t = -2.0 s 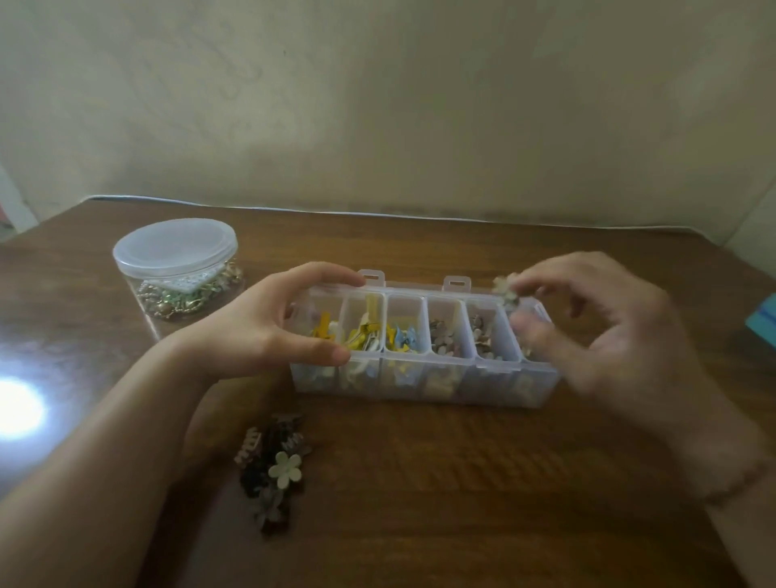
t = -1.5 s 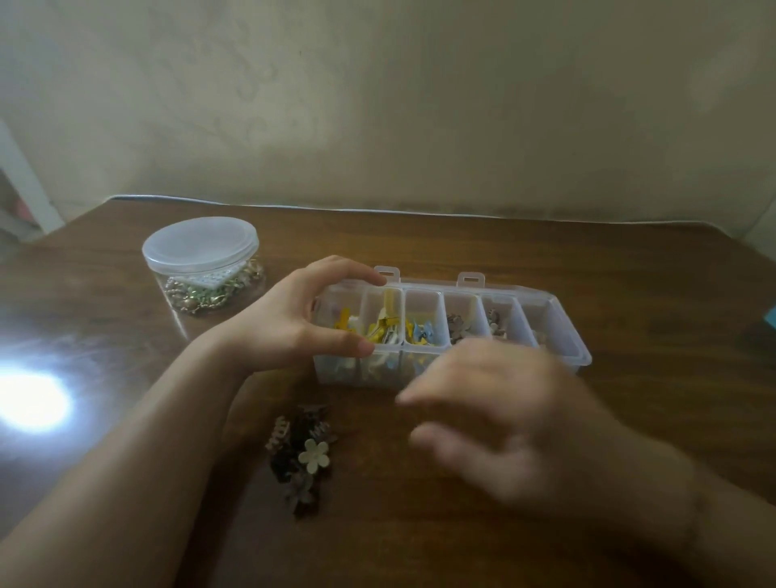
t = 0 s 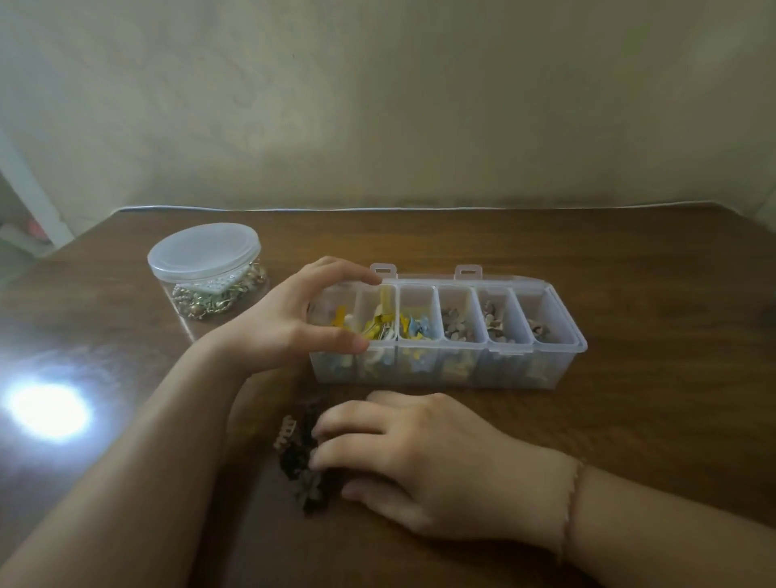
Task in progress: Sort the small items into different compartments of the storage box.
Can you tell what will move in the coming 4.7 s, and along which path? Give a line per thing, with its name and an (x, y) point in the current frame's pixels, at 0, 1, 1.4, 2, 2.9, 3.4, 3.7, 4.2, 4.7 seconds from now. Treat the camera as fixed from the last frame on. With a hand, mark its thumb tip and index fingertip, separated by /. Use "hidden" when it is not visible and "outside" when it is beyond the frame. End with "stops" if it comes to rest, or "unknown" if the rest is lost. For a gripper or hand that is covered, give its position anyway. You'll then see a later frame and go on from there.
cream and gray flower clips: (310, 485) (308, 493) (399, 450) hidden hidden hidden hidden hidden hidden
dark brown hair clip: (309, 424) (309, 424) (309, 424) (309, 424) (309, 424) (348, 434) hidden hidden hidden
right hand: (344, 485)/(310, 455) (341, 494)/(295, 448) (395, 421)/(377, 426) (427, 432)/(405, 415) (355, 440)/(341, 394) (351, 475)/(331, 461) (415, 406)/(393, 394) (481, 282)/(475, 287) (370, 450)/(356, 442)

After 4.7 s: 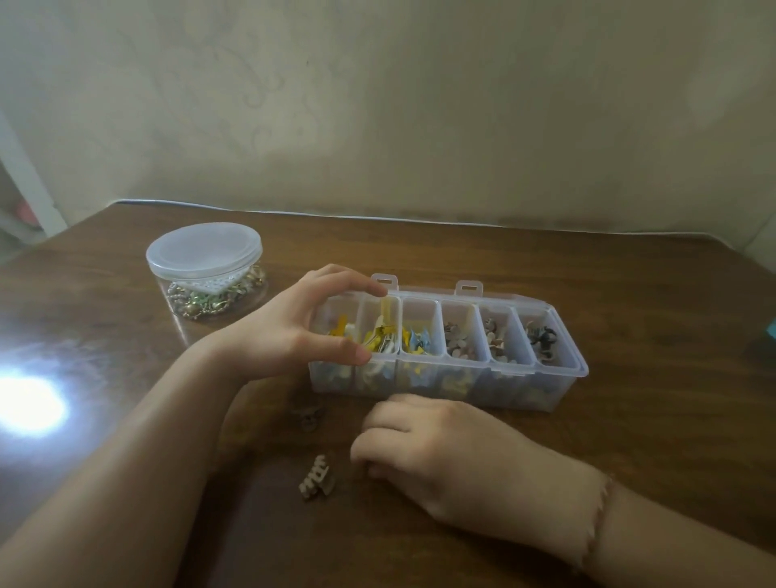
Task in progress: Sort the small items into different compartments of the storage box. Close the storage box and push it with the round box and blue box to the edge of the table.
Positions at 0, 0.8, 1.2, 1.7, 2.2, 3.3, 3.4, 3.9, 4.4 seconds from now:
clear compartment storage box with yellow handle: (444, 347) (444, 347) (444, 347) (444, 347) (444, 347) (441, 358) (441, 359) (424, 289) (399, 226)
tan claw hair clip: (318, 478) (318, 478) (458, 333) hidden hidden hidden hidden hidden hidden
small gray-brown hair clip: (308, 417) (308, 417) (308, 417) (308, 417) (346, 468) hidden hidden hidden hidden
left hand: (370, 359)/(390, 297) (370, 360)/(391, 299) (369, 359)/(391, 299) (368, 357)/(390, 296) (348, 290)/(366, 261) (374, 331)/(364, 325) (386, 389)/(381, 330) (367, 314)/(362, 266) (357, 258)/(358, 230)
right hand: (366, 466)/(352, 456) (361, 460)/(332, 412) (455, 333)/(436, 313) (399, 383)/(376, 358) (355, 465)/(335, 448) (519, 346)/(533, 335) (512, 386)/(524, 342) (494, 320)/(503, 274) (453, 231)/(447, 204)

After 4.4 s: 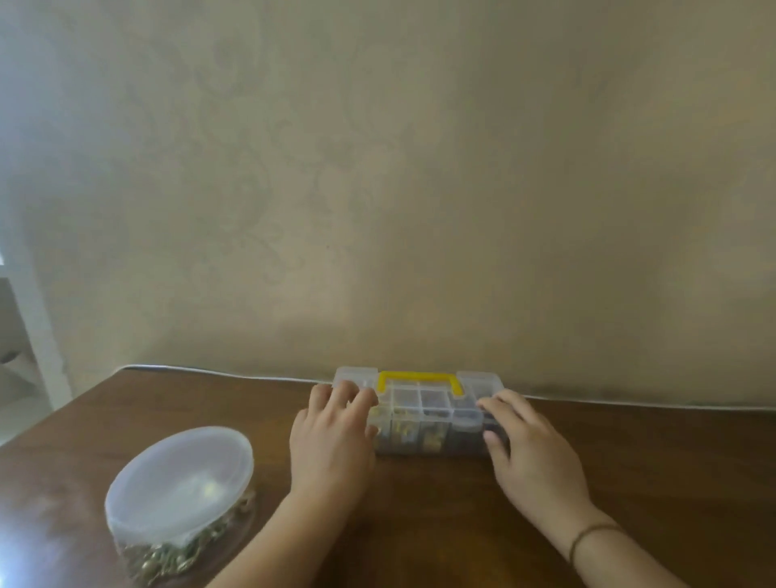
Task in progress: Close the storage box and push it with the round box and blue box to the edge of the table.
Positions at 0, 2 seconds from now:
clear compartment storage box with yellow handle: (420, 411) (407, 386)

